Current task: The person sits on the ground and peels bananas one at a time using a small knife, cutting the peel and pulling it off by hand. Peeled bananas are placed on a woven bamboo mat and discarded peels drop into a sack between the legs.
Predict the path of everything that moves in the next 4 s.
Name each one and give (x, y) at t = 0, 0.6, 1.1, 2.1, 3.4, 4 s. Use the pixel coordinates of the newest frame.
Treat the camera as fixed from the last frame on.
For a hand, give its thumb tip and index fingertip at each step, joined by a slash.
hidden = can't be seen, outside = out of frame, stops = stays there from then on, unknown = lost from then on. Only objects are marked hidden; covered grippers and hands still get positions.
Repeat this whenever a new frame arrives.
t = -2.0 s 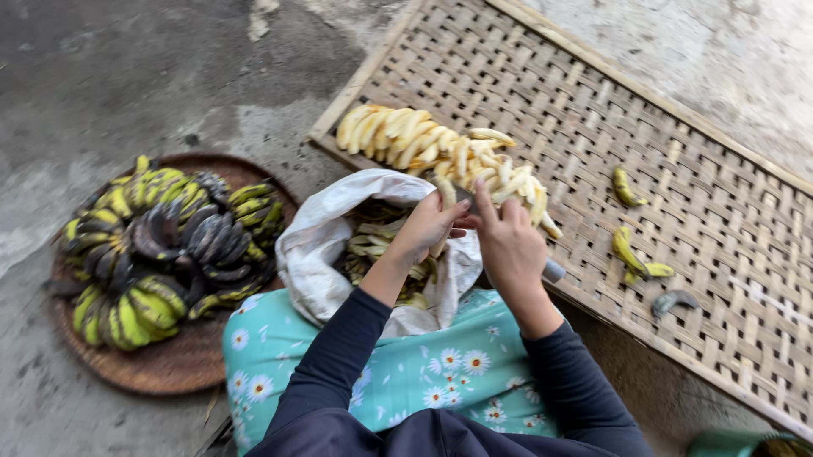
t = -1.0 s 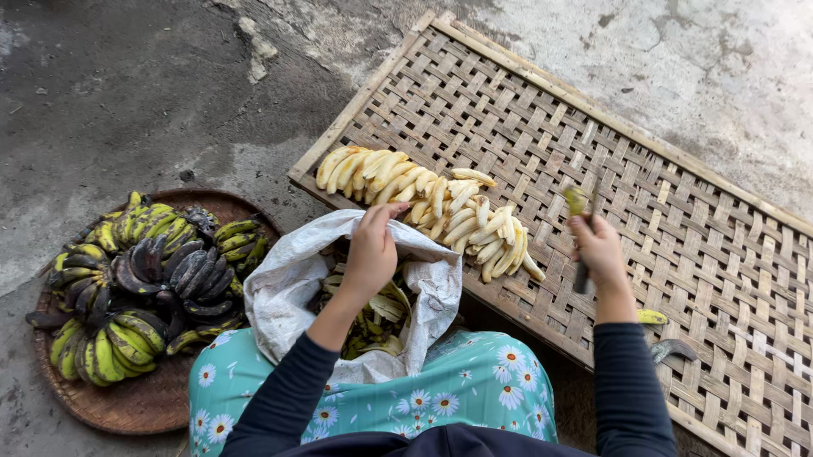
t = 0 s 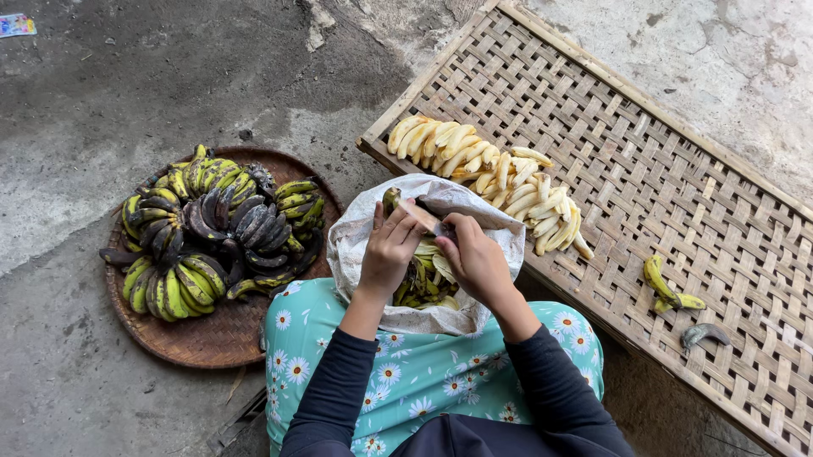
small knife with dark handle: (427, 220) (445, 224) (412, 278) (484, 204) (471, 218) (503, 213)
small green-yellow banana: (395, 206) (375, 212) (414, 238) (393, 237) (429, 239) (397, 224)
left hand: (415, 233)/(423, 218) (363, 221)/(370, 191) (391, 216)/(424, 233) (379, 217)/(410, 210) (408, 228)/(423, 219) (379, 225)/(389, 212)
right hand: (441, 237)/(447, 219) (451, 229)/(450, 226) (434, 292)/(414, 250) (489, 217)/(476, 199) (444, 236)/(442, 229) (462, 226)/(461, 227)

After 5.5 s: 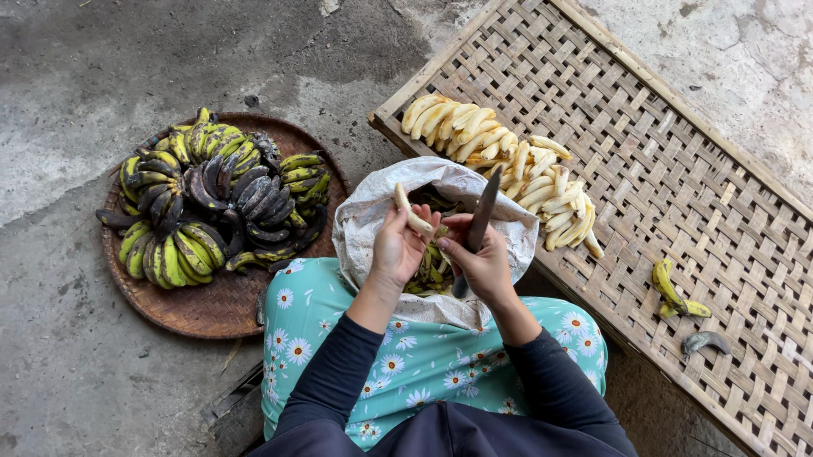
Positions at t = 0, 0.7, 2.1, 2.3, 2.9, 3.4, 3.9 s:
small knife with dark handle: (483, 216) (387, 261) (388, 235) (390, 229) (472, 209) (678, 273) (598, 249)
small green-yellow banana: (413, 216) (371, 224) (401, 247) (406, 247) (448, 208) (564, 175) hidden
small green-yellow banana: (664, 284) (664, 284) (664, 284) (664, 284) (664, 284) (668, 274) (585, 227)
left hand: (402, 205)/(409, 191) (349, 195)/(359, 182) (365, 206)/(382, 205) (376, 211)/(393, 212) (464, 205)/(472, 202) (562, 180)/(558, 151) (552, 250)/(586, 233)
right hand: (442, 240)/(446, 223) (406, 278)/(391, 243) (416, 260)/(404, 225) (419, 257)/(407, 222) (475, 232)/(476, 194) (661, 288)/(681, 280) (600, 257)/(603, 246)

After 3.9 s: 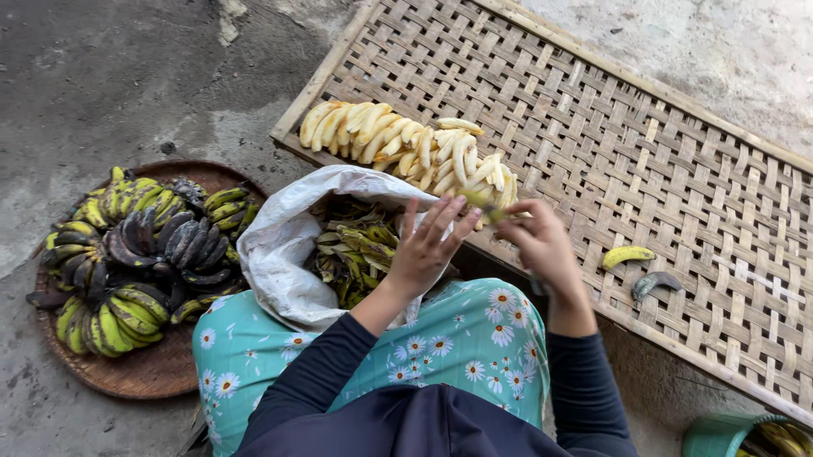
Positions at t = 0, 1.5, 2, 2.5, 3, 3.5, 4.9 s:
small knife with dark handle: (506, 221) (333, 227) (351, 222) (370, 217) (409, 192) (275, 291) (393, 211)
small green-yellow banana: (480, 203) (289, 231) (302, 232) (334, 252) (287, 252) (276, 255) (366, 202)
left hand: (451, 235)/(472, 211) (301, 225)/(298, 207) (318, 238)/(325, 224) (326, 230)/(332, 227) (297, 223)/(304, 209) (251, 232)/(270, 213) (388, 202)/(392, 193)
right hand: (507, 229)/(511, 217) (322, 255)/(335, 220) (405, 197)/(398, 192) (346, 231)/(344, 229) (378, 207)/(375, 208) (300, 303)/(280, 270) (397, 224)/(393, 182)

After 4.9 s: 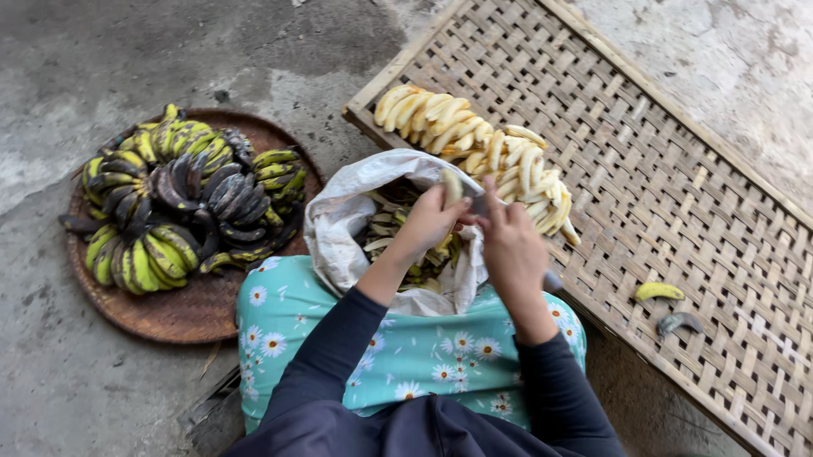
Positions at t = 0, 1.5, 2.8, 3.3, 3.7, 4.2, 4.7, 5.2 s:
small knife with dark handle: (480, 206) (590, 240) (664, 266) (675, 270) (577, 248) (398, 209) (444, 209) (455, 195)
small yellow banana: (658, 291) (658, 291) (680, 293) (651, 255) (434, 207) (376, 202) (376, 210) (421, 211)
blackened banana: (678, 321) (569, 241) (423, 213) (423, 213) (423, 213) hidden hidden hidden
left hand: (466, 196)/(468, 188) (543, 251)/(544, 225) (413, 224)/(396, 180) (417, 207)/(420, 193) (440, 220)/(443, 203) (397, 214)/(395, 193) (382, 223)/(380, 193) (410, 226)/(413, 207)
right hand: (480, 219)/(489, 179) (563, 266)/(565, 246) (647, 253)/(678, 258) (653, 256)/(668, 254) (454, 251)/(461, 215) (414, 232)/(423, 190) (458, 200)/(434, 216) (424, 217)/(431, 194)

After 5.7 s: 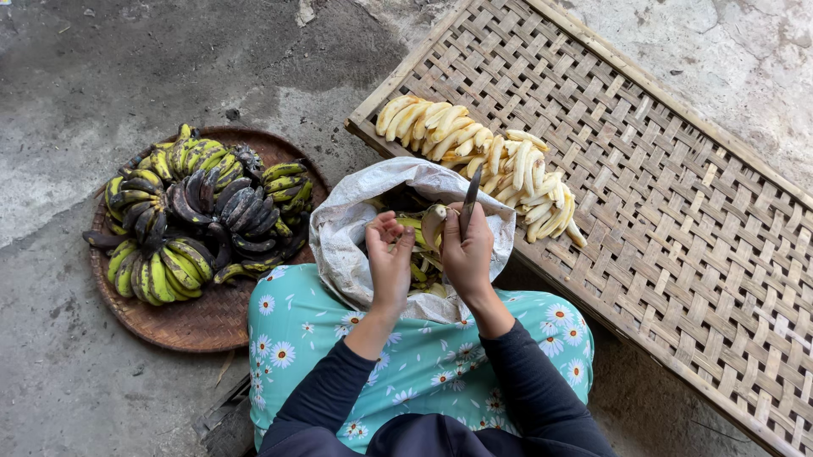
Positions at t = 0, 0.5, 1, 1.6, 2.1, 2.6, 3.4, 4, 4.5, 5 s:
small knife with dark handle: (470, 203) (475, 204) (417, 221) (486, 192) (425, 213) (384, 248) (385, 233) (545, 209) (652, 193) (603, 265)
small yellow banana: (433, 225) (388, 219) (381, 222) (398, 215) (360, 220) (366, 206) (392, 224) (420, 227) (571, 170) hidden
left hand: (406, 226)/(402, 213) (357, 216)/(374, 209) (403, 229)/(374, 206) (398, 226)/(393, 203) (323, 189)/(337, 181) (336, 180)/(353, 165) (359, 186)/(375, 183) (397, 197)/(419, 179) (571, 176)/(562, 164) (339, 137)/(331, 118)
right hand: (450, 211)/(448, 214) (446, 217)/(442, 219) (408, 238)/(414, 220) (473, 203)/(473, 202) (436, 236)/(429, 205) (404, 267)/(390, 229) (413, 257)/(403, 221) (432, 230)/(425, 195) (638, 217)/(662, 206) (636, 204)/(646, 198)

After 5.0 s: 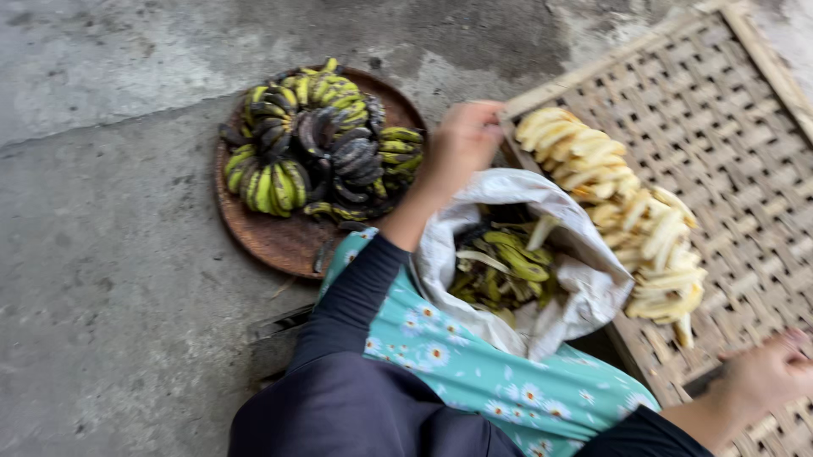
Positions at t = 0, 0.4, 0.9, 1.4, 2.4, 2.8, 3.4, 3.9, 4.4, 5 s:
small knife with dark handle: (706, 380) (696, 353) (661, 335) (551, 235) (502, 266) (611, 257) (542, 269) (626, 267) (643, 282) (528, 264)
green banana with dark spots: (325, 208) (325, 208) (328, 208) (365, 158) (480, 224) (473, 283) (507, 263) (471, 231) (456, 232) (506, 248)
left hand: (491, 136)/(492, 113) (313, 206)/(300, 211) (324, 174)/(328, 196) (378, 170)/(381, 155) (498, 252)/(510, 253) (474, 298)/(497, 298) (515, 285)/(524, 263) (464, 237)/(479, 222) (424, 211)/(448, 220) (527, 271)/(525, 248)
right hand: (788, 337)/(804, 335) (738, 312)/(723, 312) (712, 301)/(705, 294) (541, 251)/(559, 222) (515, 287)/(525, 263) (612, 269)/(617, 245) (529, 272)/(529, 265) (584, 270)/(574, 268) (606, 267)/(603, 265) (547, 263)/(546, 261)

